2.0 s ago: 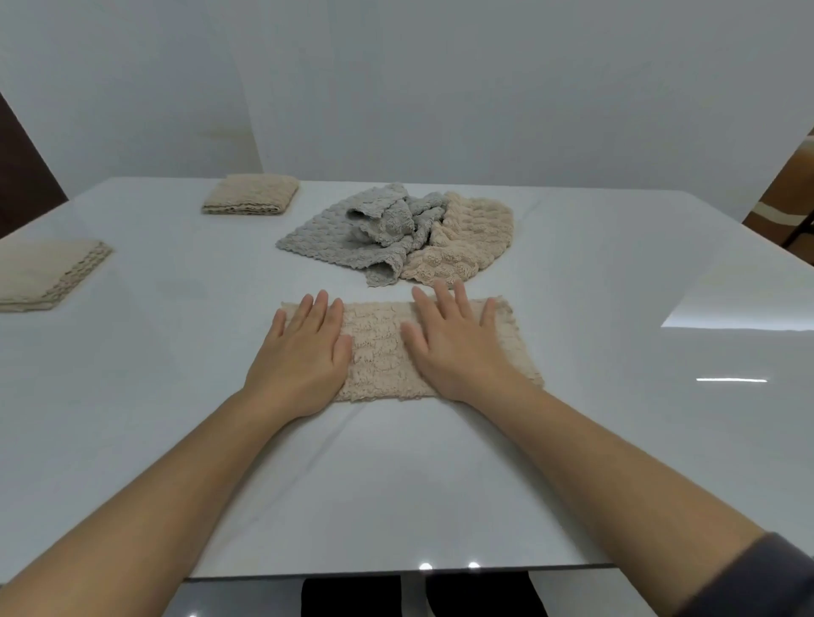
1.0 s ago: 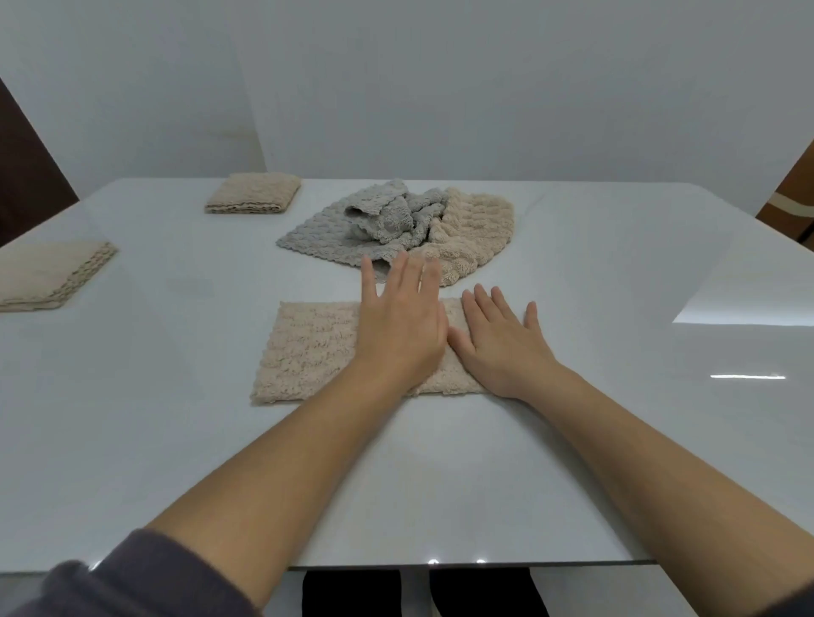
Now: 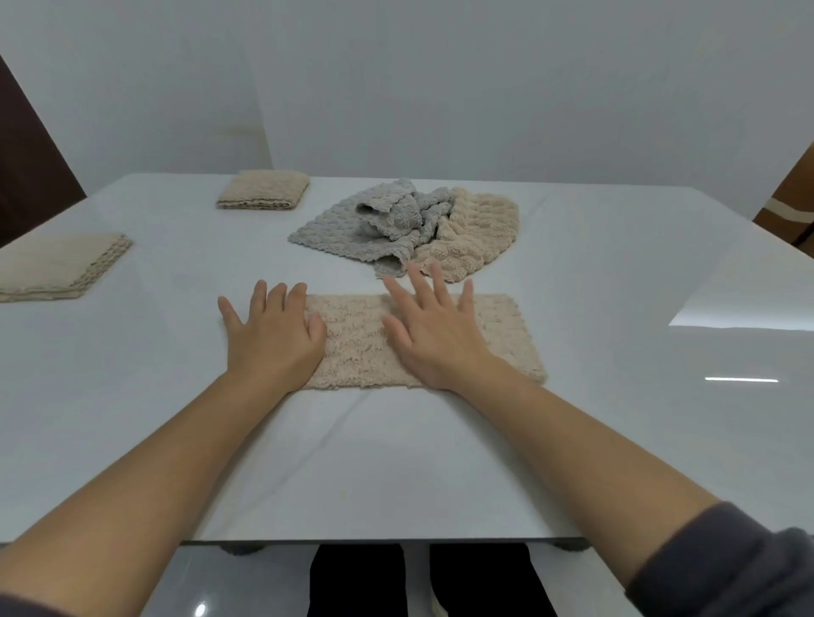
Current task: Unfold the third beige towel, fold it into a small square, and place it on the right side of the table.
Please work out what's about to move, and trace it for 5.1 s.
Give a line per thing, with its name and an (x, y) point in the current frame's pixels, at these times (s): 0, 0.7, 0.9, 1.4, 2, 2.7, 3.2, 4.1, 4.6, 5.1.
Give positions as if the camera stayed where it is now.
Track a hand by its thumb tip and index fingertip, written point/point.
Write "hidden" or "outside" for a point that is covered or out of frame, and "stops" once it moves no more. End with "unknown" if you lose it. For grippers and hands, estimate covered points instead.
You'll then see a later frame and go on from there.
beige textured towel: (375, 341) (375, 341) (375, 341) (375, 341) (370, 349) (483, 336) (476, 339) (449, 348) (431, 342) (409, 340)
left hand: (309, 312)/(297, 282) (321, 302)/(302, 267) (393, 326)/(386, 287) (308, 324)/(269, 321) (311, 318)/(294, 327) (417, 270)/(435, 272) (445, 317)/(434, 279) (416, 354)/(402, 352) (398, 338)/(378, 341) (343, 311)/(308, 295)
right hand: (388, 312)/(388, 273) (475, 308)/(484, 270) (414, 333)/(421, 295) (460, 318)/(475, 286) (384, 326)/(399, 288) (468, 291)/(470, 300) (492, 297)/(502, 295) (453, 305)/(457, 290) (444, 298)/(443, 292) (425, 271)/(419, 295)

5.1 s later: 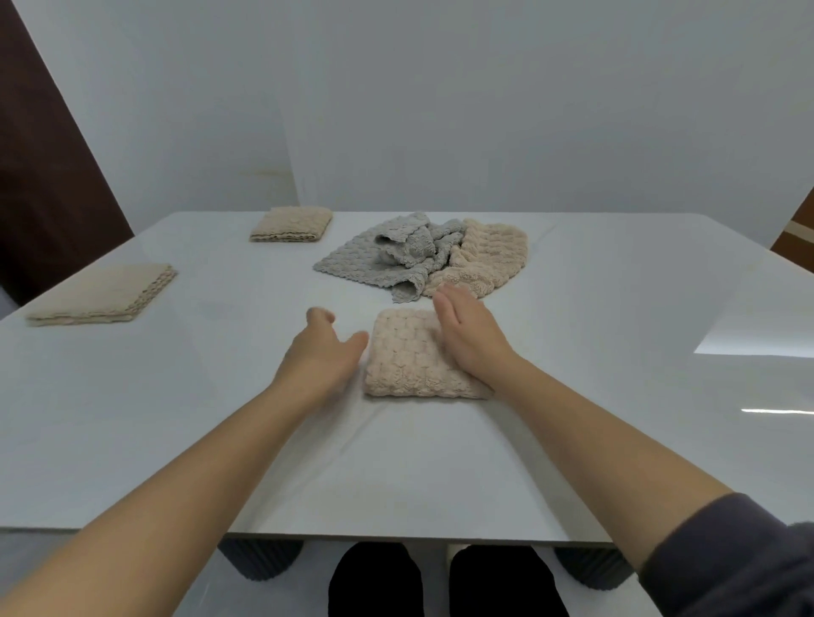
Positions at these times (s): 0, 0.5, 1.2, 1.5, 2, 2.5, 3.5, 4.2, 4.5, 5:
beige textured towel: (422, 355) (447, 351) (441, 356) (445, 359) (447, 360) (435, 360) (435, 360) (439, 356) (491, 292) (575, 274)
left hand: (363, 330)/(332, 317) (434, 329)/(413, 298) (432, 328)/(418, 303) (435, 332)/(420, 303) (435, 333)/(419, 301) (412, 314)/(403, 280) (420, 337)/(408, 309) (436, 313)/(431, 306) (470, 275)/(470, 260) (538, 256)/(533, 260)
right hand: (437, 294)/(433, 316) (496, 327)/(484, 336) (452, 364)/(455, 371) (474, 371)/(485, 368) (484, 377)/(492, 385) (459, 309)/(457, 286) (439, 327)/(446, 304) (506, 301)/(500, 306) (542, 271)/(504, 297) (606, 259)/(606, 260)

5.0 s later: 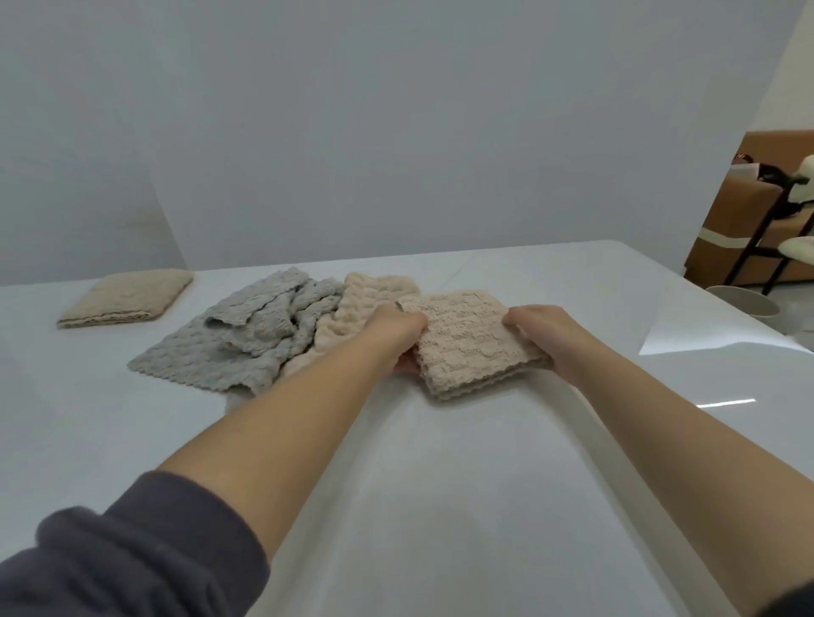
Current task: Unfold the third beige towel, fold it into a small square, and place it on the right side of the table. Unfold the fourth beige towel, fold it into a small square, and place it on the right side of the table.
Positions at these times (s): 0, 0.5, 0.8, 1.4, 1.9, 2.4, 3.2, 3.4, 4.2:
beige textured towel: (473, 341) (501, 298) (498, 291) (499, 264) (492, 274) stops
beige textured towel: (356, 309) (356, 309) (356, 309) (356, 309) (356, 309) (356, 309) (350, 317) (313, 307) (122, 411)
gray textured towel: (244, 333) (244, 333) (244, 333) (244, 333) (244, 333) (258, 336) (231, 328) (222, 326) (198, 356)
left hand: (424, 323)/(421, 327) (461, 277)/(449, 282) (495, 319)/(484, 286) (492, 284)/(484, 261) (406, 302)/(408, 286) (217, 293)/(218, 308) (247, 385)/(274, 339) (224, 388)/(245, 341) (7, 59)/(55, 113)
right hand: (505, 322)/(504, 323) (536, 282)/(541, 266) (528, 322)/(511, 288) (530, 283)/(514, 261) (464, 293)/(445, 264) (299, 318)/(290, 314) (322, 369)/(325, 366) (312, 267)/(314, 275) (181, 161)/(163, 181)

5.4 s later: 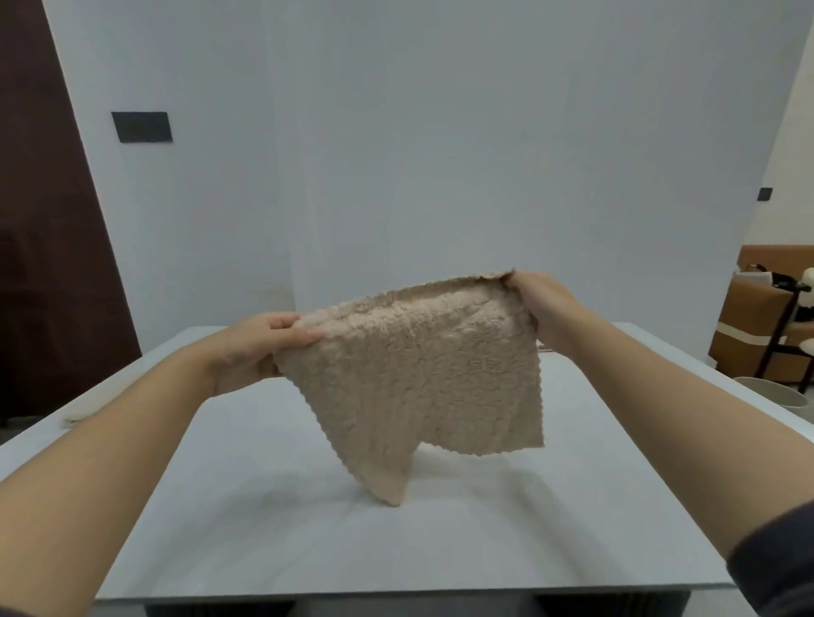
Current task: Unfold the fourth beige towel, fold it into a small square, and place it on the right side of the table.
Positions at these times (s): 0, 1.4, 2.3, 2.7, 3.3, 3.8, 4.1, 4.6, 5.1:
beige textured towel: (426, 375) (413, 488) (402, 473) (402, 473) (409, 458) (411, 462) (411, 448) (408, 429) (407, 425)
left hand: (326, 340)/(339, 339) (383, 414)/(376, 394) (368, 467)/(358, 431) (366, 474)/(357, 436) (363, 514)/(373, 506) (316, 475)/(316, 485) (326, 426)/(324, 443) (335, 406)/(334, 410) (340, 414)/(344, 411)
right hand: (505, 285)/(498, 293) (428, 417)/(432, 396) (399, 436)/(404, 400) (443, 477)/(442, 438) (453, 514)/(438, 488) (507, 452)/(515, 476) (496, 405)/(494, 424) (477, 395)/(476, 402) (470, 414)/(474, 412)

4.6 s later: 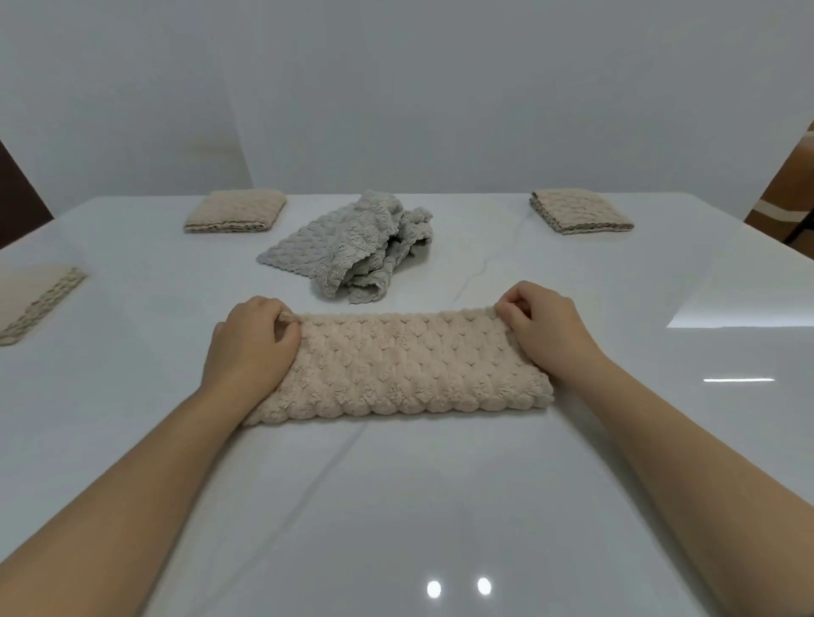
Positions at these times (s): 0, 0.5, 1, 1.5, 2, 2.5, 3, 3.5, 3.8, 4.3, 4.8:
beige textured towel: (401, 365) (399, 362) (400, 366) (402, 347) (405, 345) (402, 364) (417, 384) stops
left hand: (290, 320)/(290, 324) (298, 331)/(303, 328) (299, 328)/(303, 319) (293, 313)/(273, 307) (290, 299)/(292, 314) (294, 325)/(280, 293) (448, 352)/(439, 309) (351, 361)/(334, 316) (338, 359)/(334, 315) (337, 359)/(333, 315) (417, 346)/(408, 304)
right hand: (501, 302)/(499, 312) (489, 328)/(495, 326) (497, 333)/(514, 334) (509, 307)/(519, 309) (516, 292)/(509, 293) (500, 316)/(502, 298) (497, 320)/(507, 285) (495, 292)/(503, 260) (367, 326)/(367, 290) (456, 339)/(466, 301) (459, 344)/(471, 304)

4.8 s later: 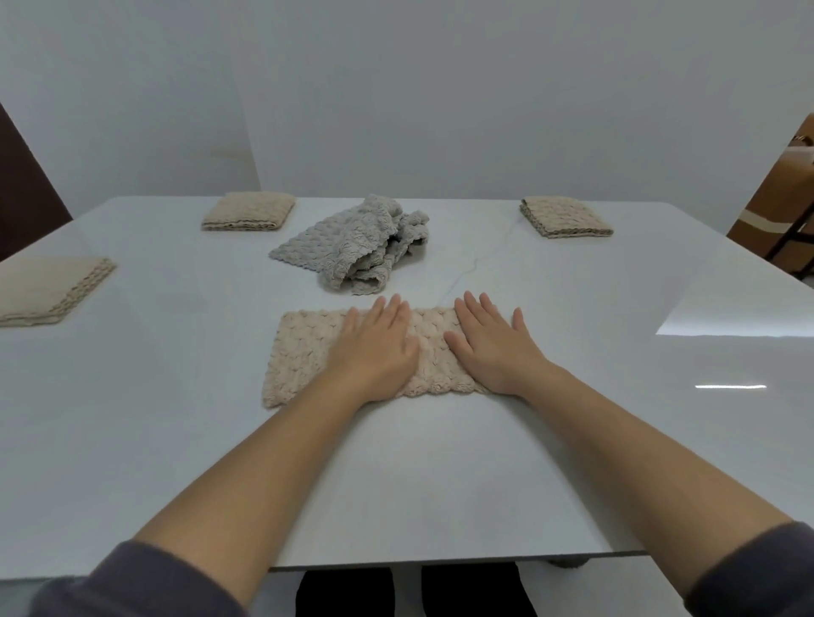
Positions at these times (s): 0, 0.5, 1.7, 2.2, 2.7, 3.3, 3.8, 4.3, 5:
beige textured towel: (420, 352) (398, 379) outside outside (423, 404) (426, 380) (401, 338) (372, 298) (411, 361)
left hand: (411, 330)/(405, 296) (335, 352)/(315, 319) (355, 566)/(378, 468) (351, 435)/(355, 429) (367, 336)/(353, 343) (413, 349)/(383, 349) (401, 300)/(391, 291) (343, 249)/(337, 252) (356, 283)/(356, 271)
right hand: (449, 330)/(460, 297) (450, 339)/(452, 302) (448, 548)/(398, 468) (459, 428)/(468, 436) (454, 326)/(464, 337) (427, 331)/(435, 309) (408, 334)/(404, 295) (423, 367)/(426, 376) (426, 309)/(431, 286)

